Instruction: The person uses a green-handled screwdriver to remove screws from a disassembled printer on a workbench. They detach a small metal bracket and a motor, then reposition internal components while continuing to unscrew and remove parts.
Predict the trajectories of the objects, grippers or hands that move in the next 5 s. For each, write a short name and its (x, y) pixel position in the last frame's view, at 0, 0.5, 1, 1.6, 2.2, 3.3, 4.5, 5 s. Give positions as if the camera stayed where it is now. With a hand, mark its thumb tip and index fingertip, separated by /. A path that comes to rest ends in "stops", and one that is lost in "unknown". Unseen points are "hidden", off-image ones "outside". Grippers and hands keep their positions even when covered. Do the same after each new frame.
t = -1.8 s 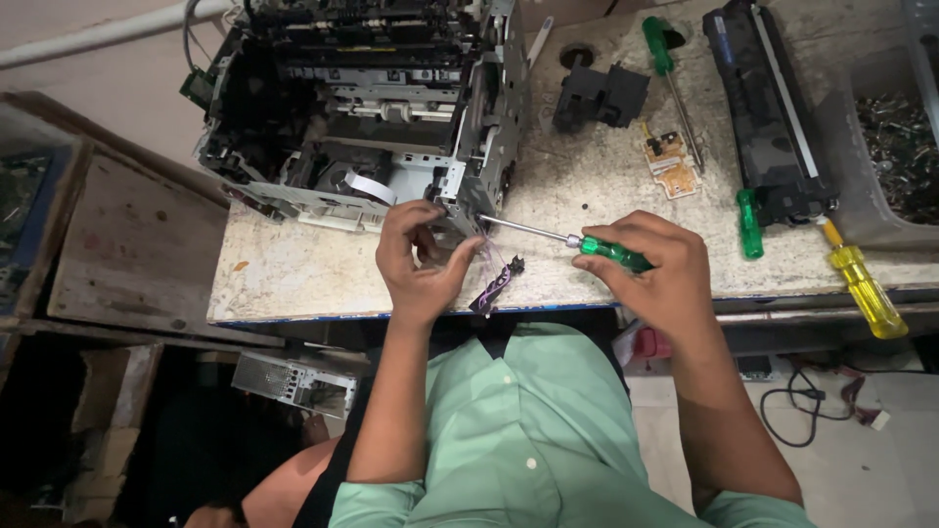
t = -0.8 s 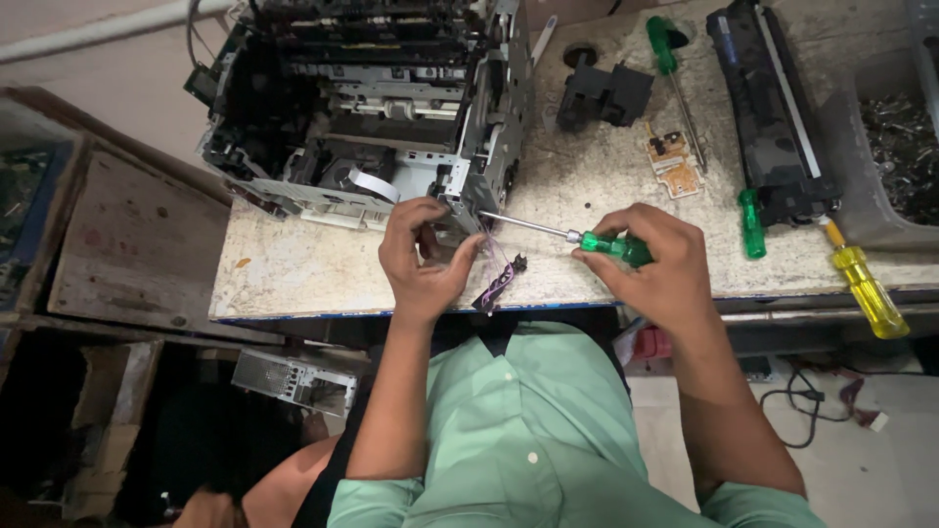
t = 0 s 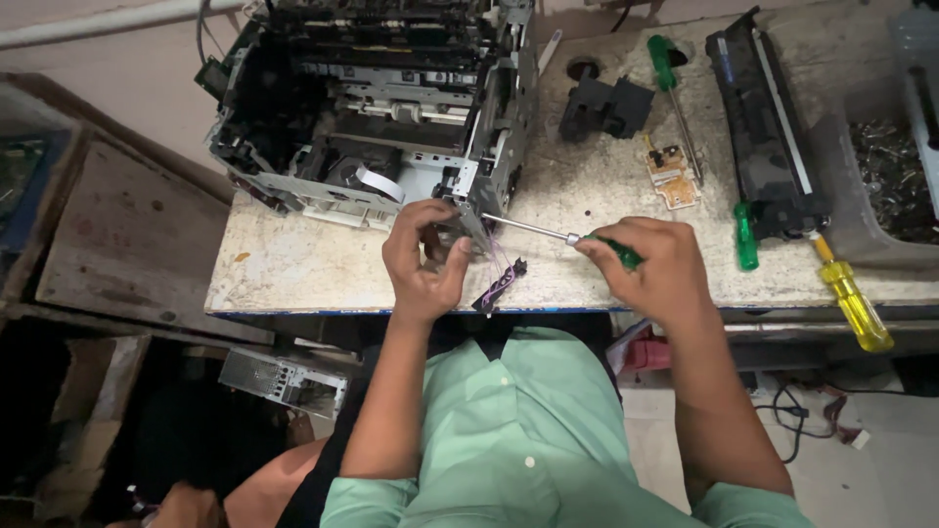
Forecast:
left hand: (463, 236)/(447, 219) (544, 283)/(576, 241) (543, 257)/(554, 232) (544, 251)/(558, 221) (542, 248)/(547, 229) (551, 256)/(557, 232) (543, 251)/(553, 229) (528, 250)/(531, 225)
right hand: (577, 250)/(594, 235) (586, 260)/(604, 252) (594, 254)/(613, 240) (630, 256)/(643, 225) (645, 253)/(639, 237) (622, 266)/(633, 246) (623, 263)/(623, 248) (630, 242)/(625, 267)

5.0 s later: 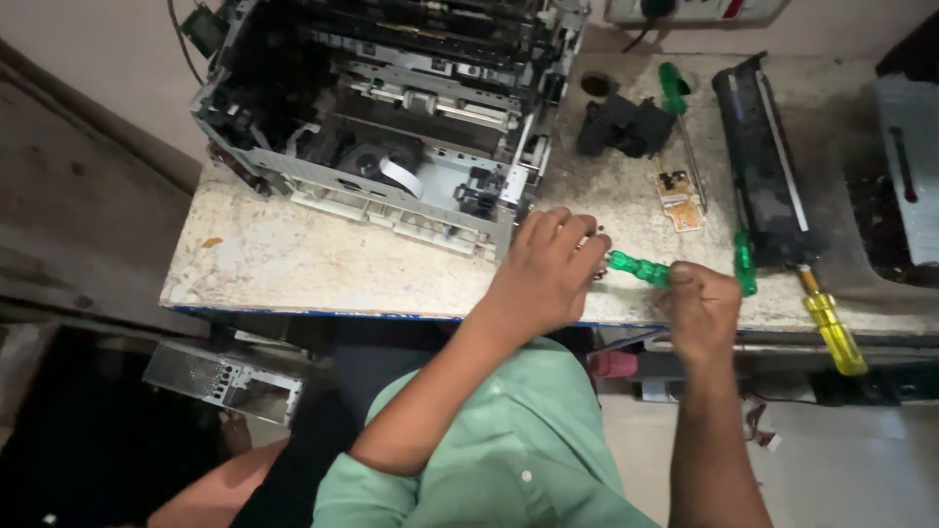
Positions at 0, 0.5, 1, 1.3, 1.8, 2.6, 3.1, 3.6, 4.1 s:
short green-handled screwdriver: (610, 260) (620, 259) (595, 236) (598, 246) (599, 260) (597, 267) (602, 261) (600, 269) (614, 222)
left hand: (596, 268)/(605, 243) (548, 228)/(562, 197) (549, 209)/(551, 169) (573, 234)/(571, 200) (504, 155)/(495, 137) (489, 202)/(476, 200) (477, 203)/(472, 201) (464, 213)/(462, 205) (359, 197)/(332, 191)
right hand: (676, 266)/(661, 288) (612, 260)/(616, 235) (594, 212)/(600, 192) (607, 219)/(613, 198) (619, 213)/(625, 186) (596, 256)/(589, 230) (598, 242)/(605, 235) (597, 258)/(598, 262) (595, 223)/(612, 217)

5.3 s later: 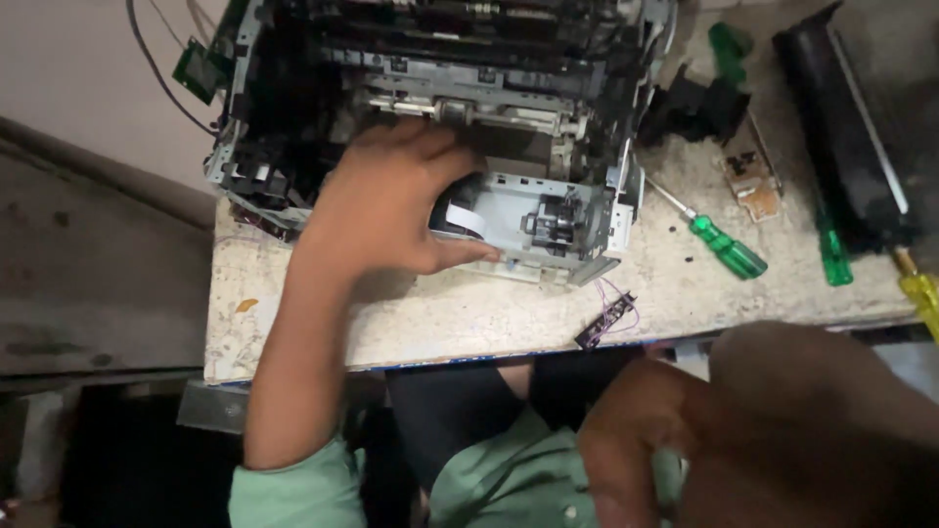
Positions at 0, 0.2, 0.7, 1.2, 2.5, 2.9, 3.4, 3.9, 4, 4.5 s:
black plastic cover piece: (695, 110) (695, 110) (695, 110) (695, 110) (571, 190) (566, 178) (582, 180) (569, 187) (571, 190) (586, 194)
disassembled printer chassis: (440, 117) (446, 116) (445, 107) (463, 145) stops
left hand: (487, 261)/(471, 174) (487, 258)/(468, 169) (509, 255)/(487, 159) (549, 288)/(517, 198) (584, 248)/(567, 168) (555, 260)/(524, 212) (579, 285)/(571, 139) (558, 280)/(558, 173) (560, 283)/(562, 176) (553, 283)/(578, 170)
right hand: outside outside outside (714, 144)/(751, 56) (624, 316)/(683, 184) (677, 323)/(753, 92) (642, 212)/(662, 184) (655, 326)/(662, 147) (627, 325)/(628, 153) (647, 272)/(629, 148)

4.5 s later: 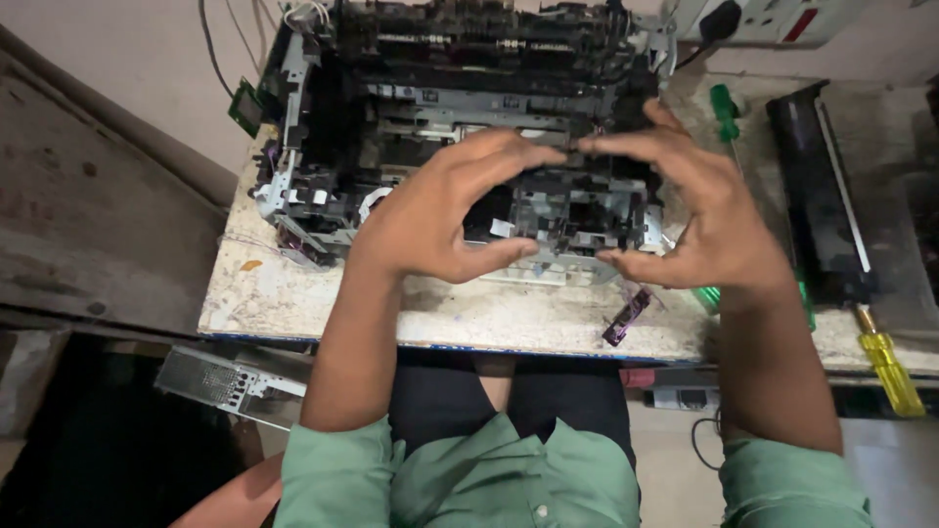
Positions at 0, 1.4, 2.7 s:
left hand: (527, 252)/(557, 154) (528, 239)/(532, 162) (526, 249)/(548, 164)
right hand: (608, 257)/(602, 145) (653, 179)/(634, 127) (607, 216)/(594, 184)

